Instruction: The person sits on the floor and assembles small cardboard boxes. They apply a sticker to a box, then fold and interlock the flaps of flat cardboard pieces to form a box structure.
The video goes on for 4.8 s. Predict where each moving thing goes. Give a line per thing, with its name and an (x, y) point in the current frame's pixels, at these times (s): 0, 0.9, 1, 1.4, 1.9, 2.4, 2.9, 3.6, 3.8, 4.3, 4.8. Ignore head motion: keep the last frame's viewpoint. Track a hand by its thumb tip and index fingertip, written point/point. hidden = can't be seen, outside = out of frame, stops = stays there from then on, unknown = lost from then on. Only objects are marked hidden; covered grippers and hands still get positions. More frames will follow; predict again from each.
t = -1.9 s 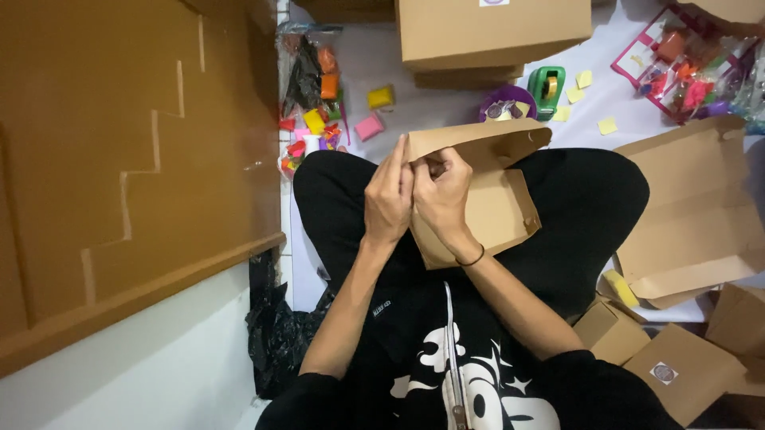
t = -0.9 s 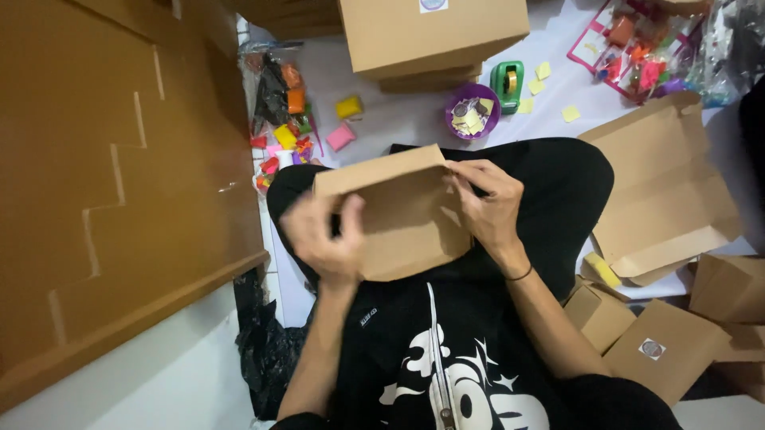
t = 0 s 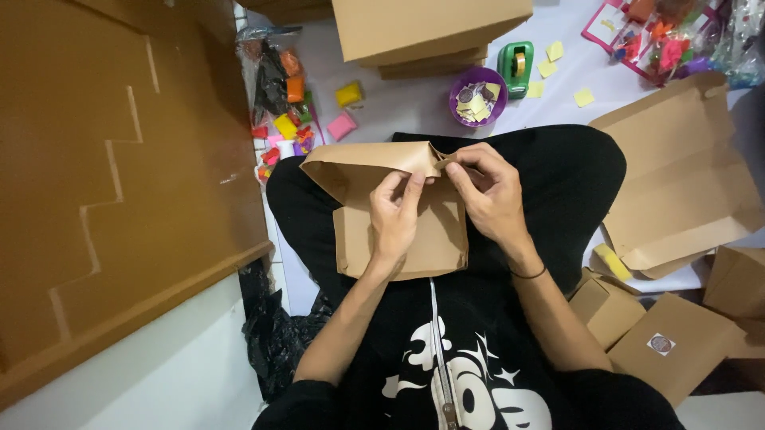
brown cardboard folding box: (392, 209) (393, 210) (396, 211) (393, 208) (396, 205) (397, 200) (397, 201) (396, 208) (392, 200) (423, 199) (418, 191)
left hand: (426, 171)/(434, 178) (439, 182)/(435, 180) (436, 184)/(433, 181) (428, 177)/(428, 174) (427, 172)/(421, 180) (428, 165)/(426, 163) (431, 170)/(429, 167) (430, 167)/(427, 161) (421, 211)/(411, 199) (347, 181)/(358, 121) (352, 154)/(349, 111)
right hand: (450, 165)/(447, 163) (445, 169)/(440, 166) (445, 169)/(439, 168) (444, 166)/(439, 165) (442, 168)/(443, 170) (439, 160)/(442, 161) (443, 156)/(444, 155) (439, 155)/(437, 142) (464, 151)/(462, 135) (491, 136)/(488, 120) (479, 143)/(478, 111)

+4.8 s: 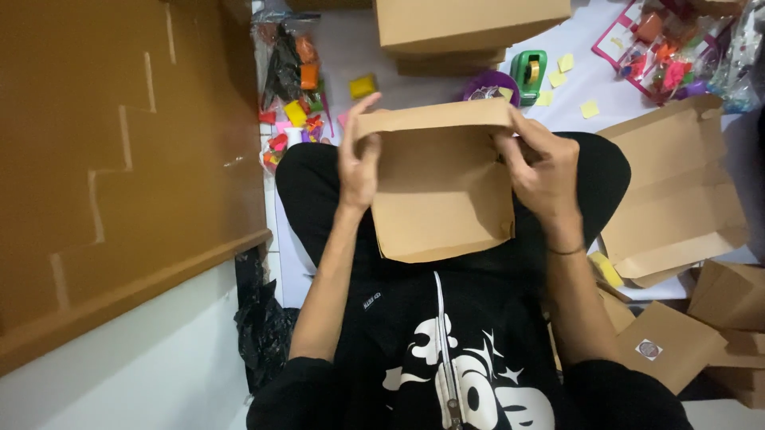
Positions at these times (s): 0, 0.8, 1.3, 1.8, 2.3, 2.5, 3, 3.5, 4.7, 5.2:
brown cardboard folding box: (440, 182) (444, 168) (449, 163) (434, 215) (437, 172) (434, 166) (438, 162) (422, 179) (440, 156) (454, 169)
left hand: (378, 138)/(375, 94) (393, 168)/(372, 84) (360, 153)/(372, 122) (378, 142)/(407, 151) (379, 187)/(406, 174) (384, 182)/(392, 175) (396, 194)/(379, 157) (397, 196)/(379, 162) (400, 153)/(387, 126) (398, 191)/(418, 134)
right hand: (506, 138)/(509, 104) (518, 140)/(519, 171) (504, 145)/(507, 143) (563, 155)/(523, 103) (517, 165)/(502, 140) (517, 175)/(508, 149) (508, 175)/(515, 143) (437, 184)/(432, 159) (482, 151)/(513, 111) (504, 137)/(507, 117)

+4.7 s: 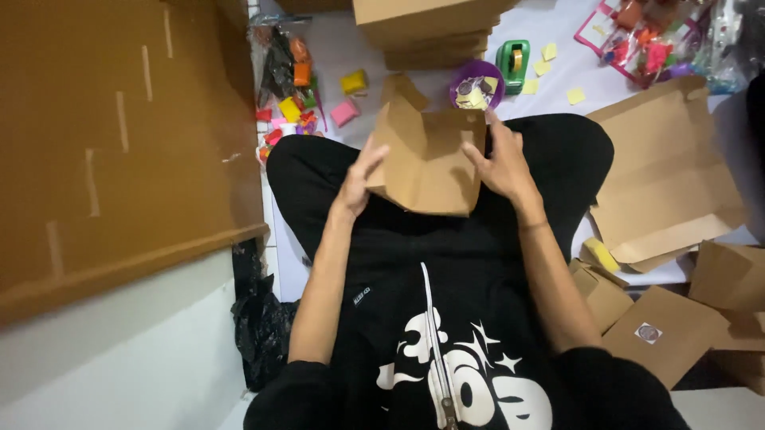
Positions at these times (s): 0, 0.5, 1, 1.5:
brown cardboard folding box: (427, 153) (439, 163) (411, 120) (396, 126)
left hand: (387, 151)/(375, 127) (384, 185)/(401, 130) (355, 114)/(326, 93) (314, 160)/(303, 133)
right hand: (466, 146)/(494, 107) (486, 131)/(488, 113) (474, 129)/(474, 117) (452, 142)/(451, 113)

